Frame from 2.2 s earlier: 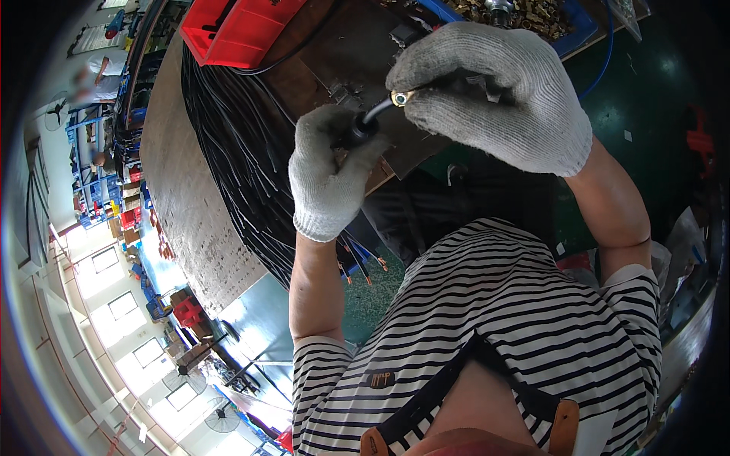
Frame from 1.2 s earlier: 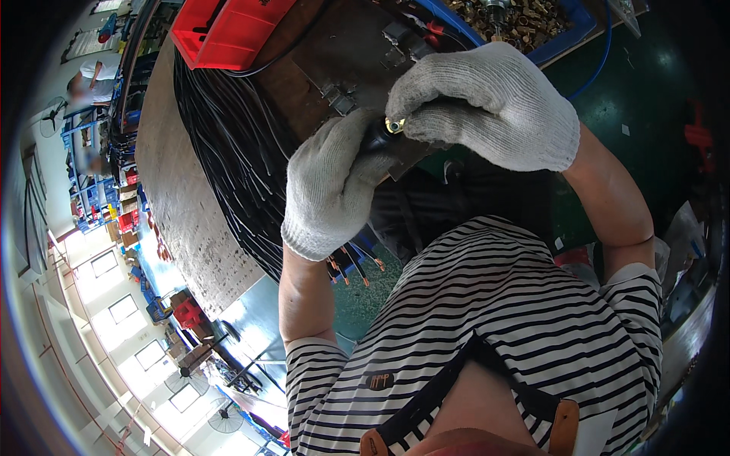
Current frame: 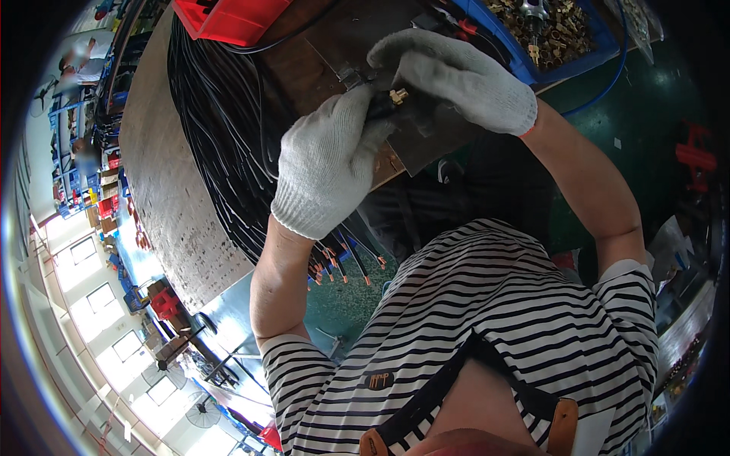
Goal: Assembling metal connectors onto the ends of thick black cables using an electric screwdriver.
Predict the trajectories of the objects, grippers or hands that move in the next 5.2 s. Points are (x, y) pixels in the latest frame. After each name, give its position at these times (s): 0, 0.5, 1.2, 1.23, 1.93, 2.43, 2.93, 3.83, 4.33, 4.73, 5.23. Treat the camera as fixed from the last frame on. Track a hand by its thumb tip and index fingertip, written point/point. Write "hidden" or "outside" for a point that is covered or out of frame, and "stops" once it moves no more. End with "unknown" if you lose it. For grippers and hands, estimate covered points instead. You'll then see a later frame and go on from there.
black cable with sleeve and brass tip: (380, 107) (333, 51) (277, 32) (279, 33) (342, 102) (353, 138) hidden hidden hidden hidden hidden
black cable with sleeve and stripped end: hidden hidden hidden hidden hidden hidden hidden hidden (324, 157) (350, 138) (331, 100)
left hand: (372, 132)/(370, 96) (312, 84)/(333, 62) (301, 14)/(319, 11) (303, 13)/(321, 11) (268, 75)/(332, 62) (301, 83)/(353, 76) (238, 160)/(312, 106) (290, 179)/(267, 168) (300, 174)/(296, 152) (339, 151)/(339, 135) (336, 108)/(329, 89)
right hand: (400, 86)/(378, 75) (377, 25)/(355, 33) (292, 9)/(295, 28) (294, 9)/(296, 27) (355, 134)/(344, 77) (347, 162)/(343, 124) outside (323, 230)/(332, 202) (352, 159)/(361, 143) (392, 112)/(395, 105) outside

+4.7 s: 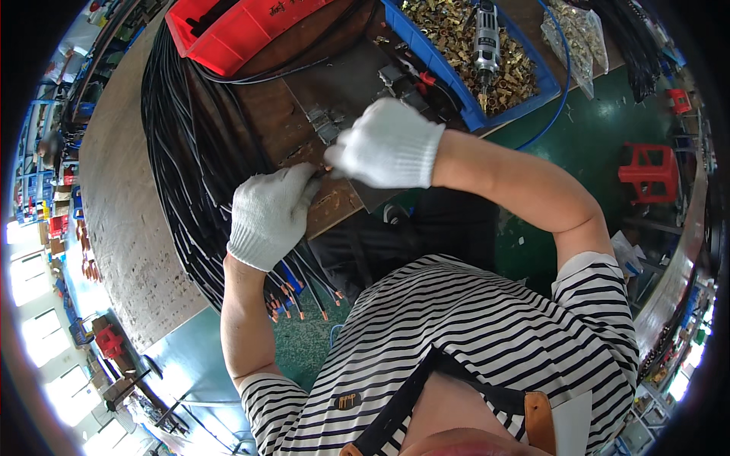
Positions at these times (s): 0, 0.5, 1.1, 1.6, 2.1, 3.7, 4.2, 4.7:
black cable with sleeve and stripped end: (316, 176) (301, 138) (232, 200) (230, 203) (231, 205) (231, 196) (239, 192) (240, 185)
brass connector: hidden hidden (373, 72) (336, 119) (331, 126) (319, 120) stops
left hand: (305, 187)/(305, 172) (305, 146)/(301, 127) (306, 148)/(306, 122) (304, 154)/(307, 126) (302, 159)/(308, 129) (304, 132)/(302, 123) (311, 137)/(309, 129) (314, 135)/(312, 128)
right hand: (356, 154)/(358, 147) (452, 17)/(451, 5) (373, 72)/(368, 69) (350, 114)/(335, 110) (341, 111)/(326, 118) (327, 108)/(324, 100) (322, 115)/(320, 106) (318, 114)/(316, 101)

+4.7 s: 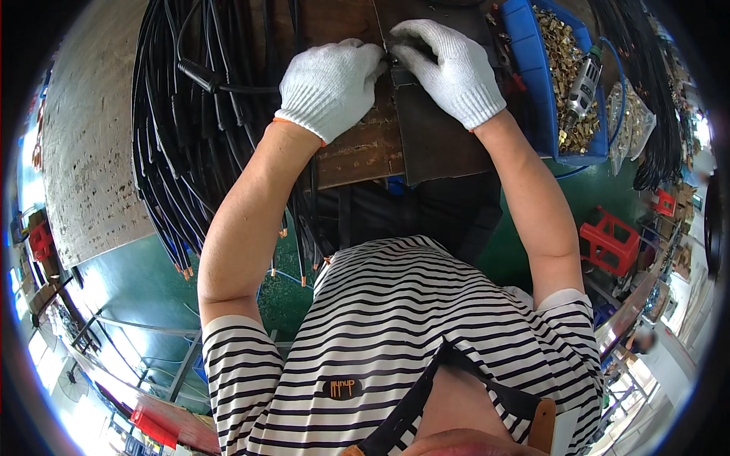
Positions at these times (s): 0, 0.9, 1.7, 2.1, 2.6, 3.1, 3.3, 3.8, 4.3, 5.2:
black cable with sleeve and stripped end: (249, 89) (261, 80) (249, 92) (248, 91) (246, 90) (247, 87) (249, 86) (229, 103) (242, 102) (397, 108)
brass connector: (394, 59) (401, 60) (401, 60) (401, 60) (401, 60) (401, 60) (401, 60) (398, 53) (438, 71) (440, 101)
silver electric screwdriver: (585, 85) (591, 78) (458, 19) (429, 26) (413, 40) (418, 43) (426, 41) (602, 59) (581, 84) (583, 91)
left hand: (373, 68)/(369, 60) (380, 62)/(373, 57) (375, 66)/(368, 60) (376, 65)/(369, 58) (375, 63)/(369, 57) (375, 62)/(368, 54) (375, 62)/(367, 53) (369, 58)/(363, 47) (405, 74)/(402, 57) (399, 66)/(403, 55)
right hand: (397, 49)/(400, 35) (586, 71)/(607, 66) outside outside (387, 1)/outside outside outside (619, 20)/(606, 18) (579, 42)/(604, 39) (454, 109)/(444, 85)

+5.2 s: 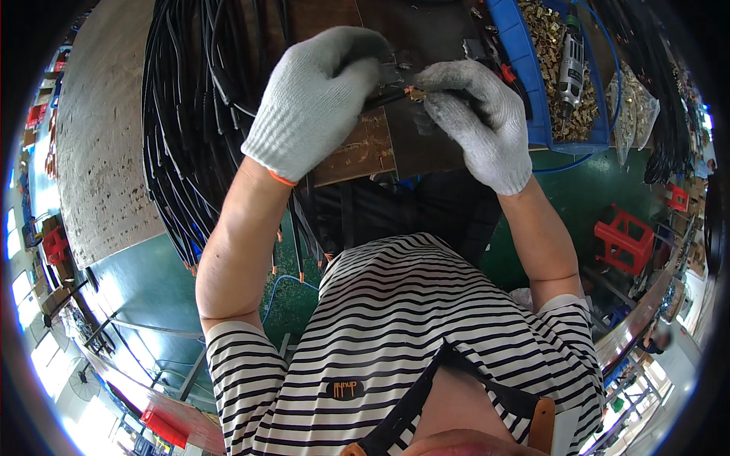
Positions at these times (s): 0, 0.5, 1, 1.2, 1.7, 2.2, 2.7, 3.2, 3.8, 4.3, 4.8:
black cable with sleeve and stripped end: (374, 104) (243, 117) (250, 110) (249, 118) (334, 99) (314, 76) (415, 90) (405, 103) (416, 118) (413, 119) (417, 114)
brass connector: (416, 93) (410, 98) (420, 81) (412, 85) (453, 62) (489, 53) (521, 112) (492, 169) (499, 161) (475, 130) (460, 118)
left hand: (372, 65)/(380, 55) (385, 88)/(385, 83) (384, 104)/(383, 65) (390, 96)/(381, 72) (240, 85)/(264, 44) (258, 63)/(284, 25) (365, 98)/(381, 64) (357, 105)/(383, 66) (376, 120)/(394, 79) (387, 138)/(397, 92) (391, 129)/(407, 84)
right hand: (429, 100)/(416, 77) (419, 98)/(406, 84) (434, 112)/(410, 81) (422, 105)/(403, 84) (468, 58)/(449, 55) (511, 48)/(485, 37) (527, 125)/(523, 100) (468, 202)/(504, 196) (481, 185)/(512, 164) (471, 151)/(476, 126) (464, 117)/(454, 106)

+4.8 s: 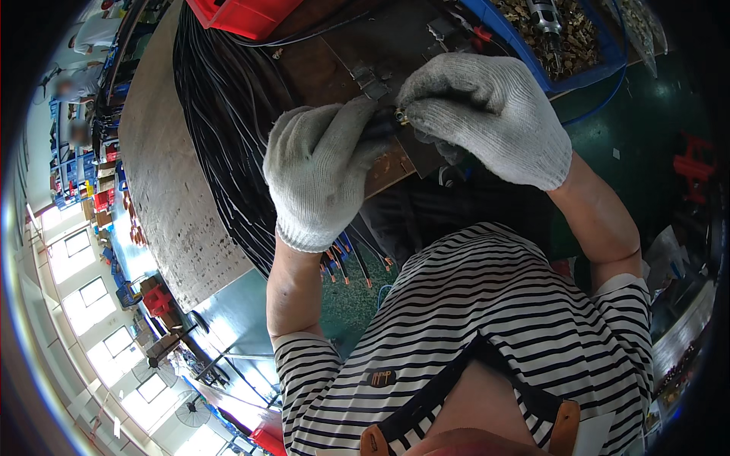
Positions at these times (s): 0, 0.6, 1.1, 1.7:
black cable with sleeve and stripped end: (379, 125) (355, 104) (278, 28) (289, 43)
left hand: (373, 143)/(362, 104) (347, 133)/(338, 104) outside (313, 17)/(328, 9)
right hand: (410, 112)/(405, 104) (352, 76)/(347, 81) outside (319, 13)/(315, 31)

